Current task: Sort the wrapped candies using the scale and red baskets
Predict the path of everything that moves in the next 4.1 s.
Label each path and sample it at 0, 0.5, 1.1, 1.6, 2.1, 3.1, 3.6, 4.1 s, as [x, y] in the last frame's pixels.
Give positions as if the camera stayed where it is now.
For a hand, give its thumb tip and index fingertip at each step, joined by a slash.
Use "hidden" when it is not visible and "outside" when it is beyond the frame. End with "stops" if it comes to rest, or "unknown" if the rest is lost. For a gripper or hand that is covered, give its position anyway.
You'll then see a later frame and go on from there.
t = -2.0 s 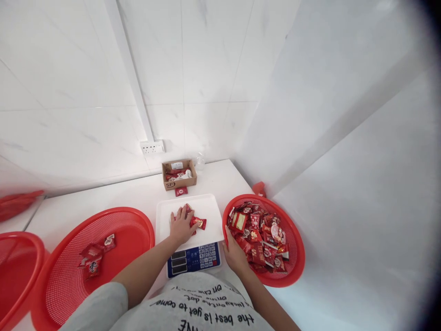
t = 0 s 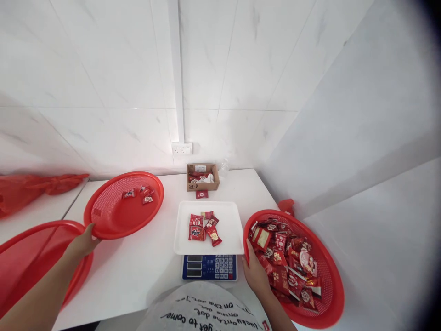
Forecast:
red plastic basket: [124, 205] [91, 194] [85, 195] stops
red plastic basket: [38, 268] [38, 268] [122, 246] stops
pair of large red candy packets: [196, 228] [196, 228] [196, 228] [199, 230] [188, 216] [147, 229] stops
bunch of red and gold candies: [212, 228] [212, 228] [212, 228] [212, 228] [212, 228] [217, 229] [203, 229] [149, 223]
left hand: [103, 230]/[93, 223] [109, 212]/[89, 213] [172, 213]/[159, 203] [207, 240]/[206, 219] [194, 218]/[192, 207] [225, 234]/[223, 223] [209, 223]/[208, 225] [157, 216]/[151, 213]
right hand: [245, 257]/[248, 240] [245, 258]/[248, 240] [245, 258]/[249, 239] [245, 258]/[249, 239] [244, 257]/[248, 239] [244, 258]/[247, 239] [244, 258]/[247, 239] [255, 245]/[257, 234]

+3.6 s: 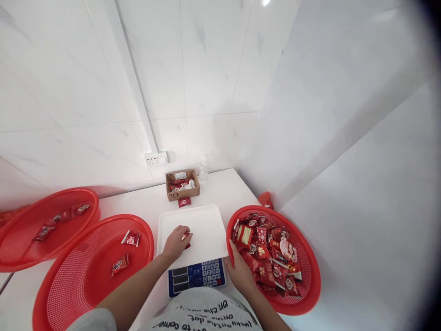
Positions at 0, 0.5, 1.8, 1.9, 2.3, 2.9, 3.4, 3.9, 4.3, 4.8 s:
bunch of red and gold candies: [186, 239] [126, 245] [131, 254] stops
red and white patterned candies: hidden hidden hidden hidden hidden hidden hidden [257, 238] [209, 239] [192, 246]
left hand: [190, 233]/[190, 234] [132, 236]/[127, 234] [238, 276]/[239, 255] [238, 276]/[239, 255] [239, 277]/[239, 256] [239, 278]/[239, 256] [235, 278]/[237, 255] [195, 278]/[196, 261] [183, 283]/[186, 266] [159, 282]/[169, 268]
right hand: [228, 260]/[230, 241] [238, 245]/[240, 233] [241, 256]/[237, 251] [244, 267]/[241, 265] [243, 245]/[241, 231] [239, 262]/[232, 243] [244, 246]/[238, 237] [254, 228]/[252, 225] [208, 240]/[210, 230] [211, 230]/[212, 223]

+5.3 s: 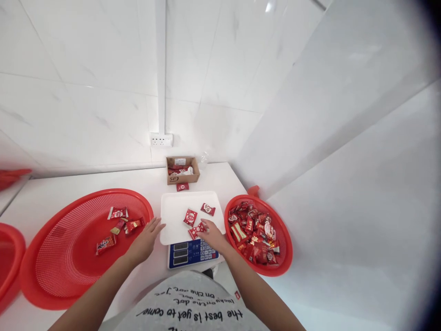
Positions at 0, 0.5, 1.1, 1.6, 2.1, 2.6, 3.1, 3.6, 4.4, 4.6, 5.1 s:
red and white patterned candies: [194, 224] [197, 218] [201, 221] [192, 221] [192, 221] [192, 221] [192, 221] [192, 221] [192, 223] [193, 223] [188, 214]
bunch of dark red candies: hidden hidden hidden hidden hidden [248, 216] [212, 214] [204, 218] stops
left hand: [153, 235]/[165, 225] [186, 236]/[190, 221] [209, 231]/[210, 216] [191, 235]/[189, 221] [189, 236]/[187, 223] [191, 239]/[191, 226] [186, 244]/[186, 231] [184, 246]/[185, 233] [187, 225]/[194, 219] [192, 228]/[196, 219] [204, 228]/[209, 217]
right hand: [199, 232]/[200, 219] [213, 219]/[212, 207] [233, 223]/[231, 216] [228, 225]/[230, 215] [233, 223]/[231, 218] [245, 215]/[248, 211] [225, 210]/[223, 207] [213, 223]/[209, 218] [229, 239]/[230, 230] stops

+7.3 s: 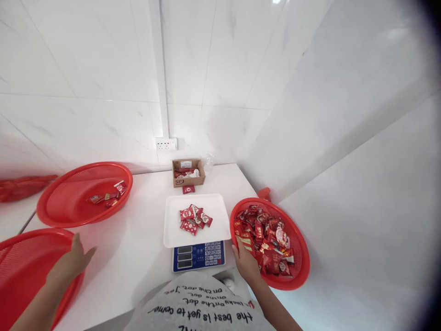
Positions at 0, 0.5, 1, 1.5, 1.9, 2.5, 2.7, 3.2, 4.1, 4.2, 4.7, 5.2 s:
red plastic basket: [85, 194] [81, 195] [75, 196] [66, 197] stops
red and white patterned candies: [187, 221] [187, 221] [187, 221] [187, 221] [187, 221] [190, 220] [190, 219] [154, 215] [142, 234] stops
bunch of dark red candies: [201, 217] [201, 217] [201, 217] [201, 217] [201, 217] [201, 217] [201, 217] [201, 217] [201, 217] [206, 214] [207, 216] [172, 208]

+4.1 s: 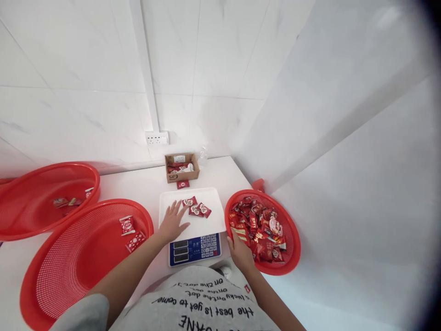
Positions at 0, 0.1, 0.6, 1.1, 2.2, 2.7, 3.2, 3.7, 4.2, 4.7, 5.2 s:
bunch of dark red candies: [197, 208] [200, 209] [201, 211] [162, 206] [125, 232] [139, 254] stops
left hand: [187, 221]/[188, 205] [196, 221]/[198, 205] [196, 211]/[202, 209] [164, 206]/[165, 206] [126, 229]/[127, 222] [136, 223]/[133, 217] [166, 230]/[166, 223] [168, 230]/[169, 224] [171, 232]/[171, 225] [172, 238]/[173, 233] [176, 240]/[179, 236]
right hand: [230, 237]/[232, 229] [230, 237]/[232, 229] [230, 237]/[231, 228] [230, 237]/[232, 228] [230, 237]/[231, 228] [231, 232]/[230, 227] [237, 239]/[233, 225] [264, 223]/[262, 211] [231, 228]/[229, 217] [231, 220]/[231, 211] [233, 225]/[229, 218]

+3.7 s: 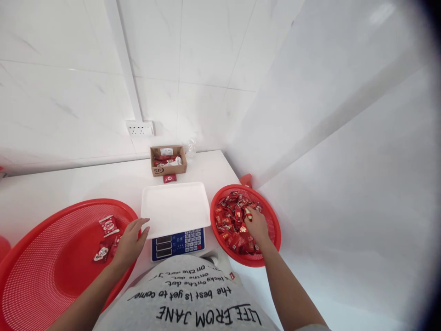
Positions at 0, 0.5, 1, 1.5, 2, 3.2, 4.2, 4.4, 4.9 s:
handful of small red and orange candies: hidden hidden hidden hidden [235, 216] [182, 214] [179, 210] stops
left hand: [148, 227]/[151, 221] [151, 229]/[152, 222] [152, 235]/[154, 229] [156, 237]/[160, 233] [159, 237]/[163, 233] [166, 218]/[167, 218] [163, 229]/[164, 227] stops
right hand: [248, 218]/[247, 207] [217, 223]/[215, 212] [217, 215]/[218, 206] [219, 220]/[215, 213] [232, 212]/[230, 208] [187, 206]/[189, 198] [218, 223]/[214, 220] [219, 225]/[216, 223] [229, 214]/[229, 212]

